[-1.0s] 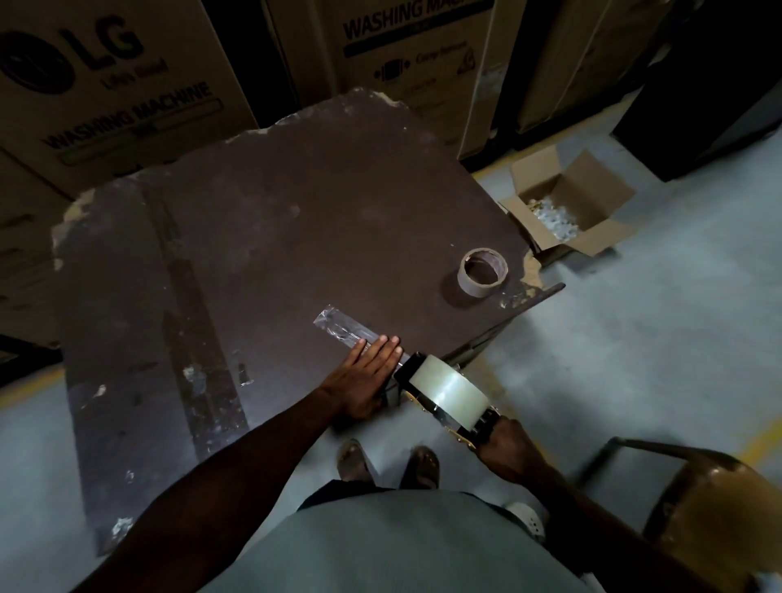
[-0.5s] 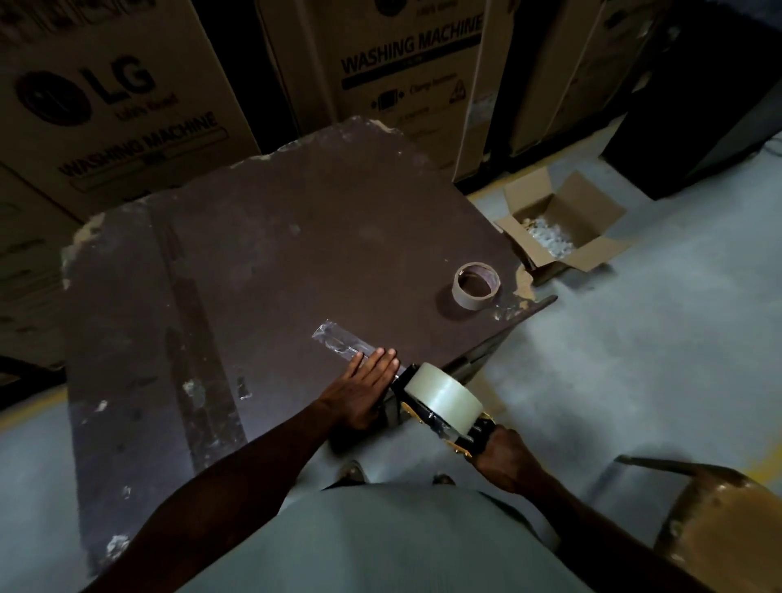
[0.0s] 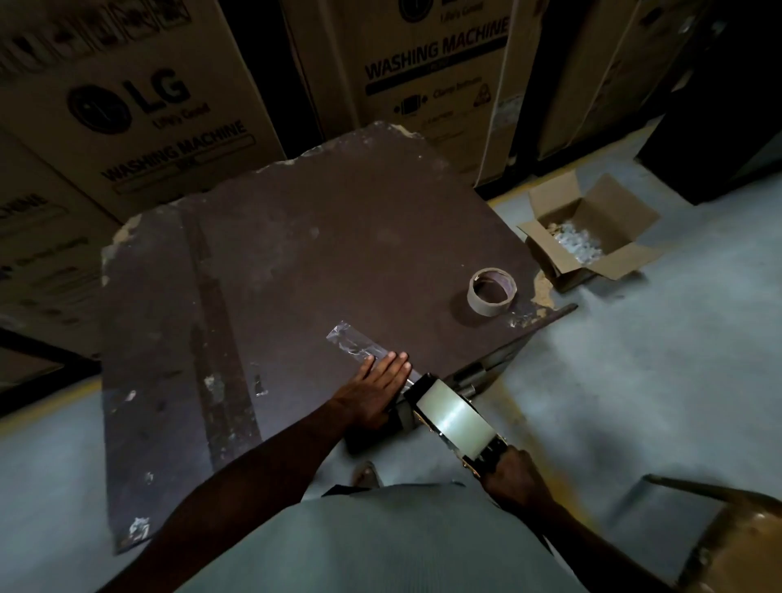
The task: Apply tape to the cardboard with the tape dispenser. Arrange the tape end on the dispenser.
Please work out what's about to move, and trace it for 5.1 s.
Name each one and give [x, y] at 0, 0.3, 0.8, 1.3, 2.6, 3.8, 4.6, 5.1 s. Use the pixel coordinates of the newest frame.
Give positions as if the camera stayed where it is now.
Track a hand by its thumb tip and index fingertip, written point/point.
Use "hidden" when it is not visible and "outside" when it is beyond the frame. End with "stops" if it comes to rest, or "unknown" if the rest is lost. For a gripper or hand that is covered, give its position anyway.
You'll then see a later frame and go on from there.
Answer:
yellow and black tape dispenser with tape roll: [459, 428] [458, 421] [475, 429] [479, 396] [371, 229] [372, 233] [378, 237] [363, 229]
left hand: [387, 418]/[396, 376] [385, 413]/[400, 369] [383, 417]/[401, 369] [391, 431]/[400, 378] [318, 232]/[308, 218] [316, 217]/[310, 217] [312, 237]/[329, 221] [294, 268]/[301, 252]
right hand: [468, 477]/[478, 462] [464, 473]/[471, 462] [488, 473]/[483, 469] [476, 446]/[483, 449] [375, 253]/[385, 259] [386, 256]/[390, 259] [389, 262]/[394, 262] [365, 252]/[374, 255]

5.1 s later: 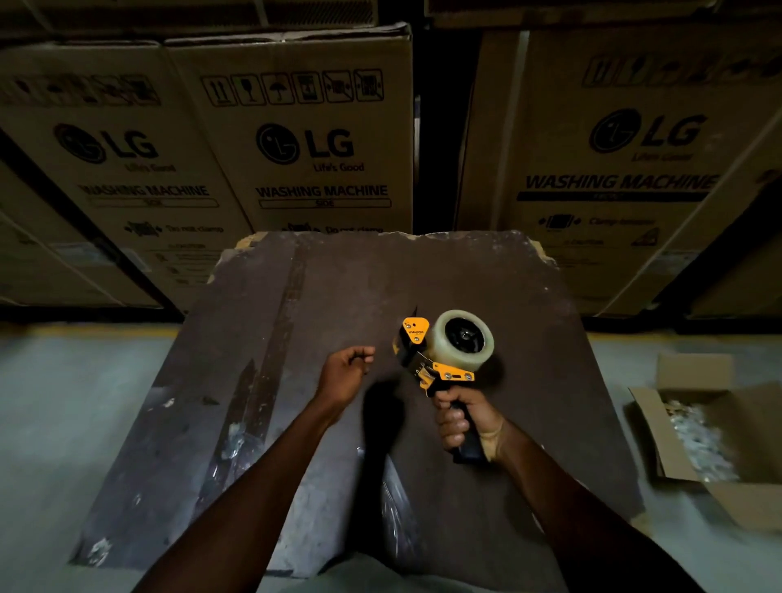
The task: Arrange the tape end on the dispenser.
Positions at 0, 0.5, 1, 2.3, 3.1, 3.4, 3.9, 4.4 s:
yellow and black tape dispenser with tape roll: [447, 364] [430, 361] [432, 367] stops
strip of clear tape: [392, 499] [392, 499] [392, 499] [407, 527] outside outside outside hidden
left hand: [359, 367]/[374, 353] [346, 393]/[352, 383] [358, 425]/[364, 421] [380, 523]/[385, 528] outside outside outside [453, 581]/outside
right hand: [436, 402]/[445, 405] [417, 388]/[424, 395] [421, 396]/[432, 412] [432, 512]/[424, 541] outside outside outside outside

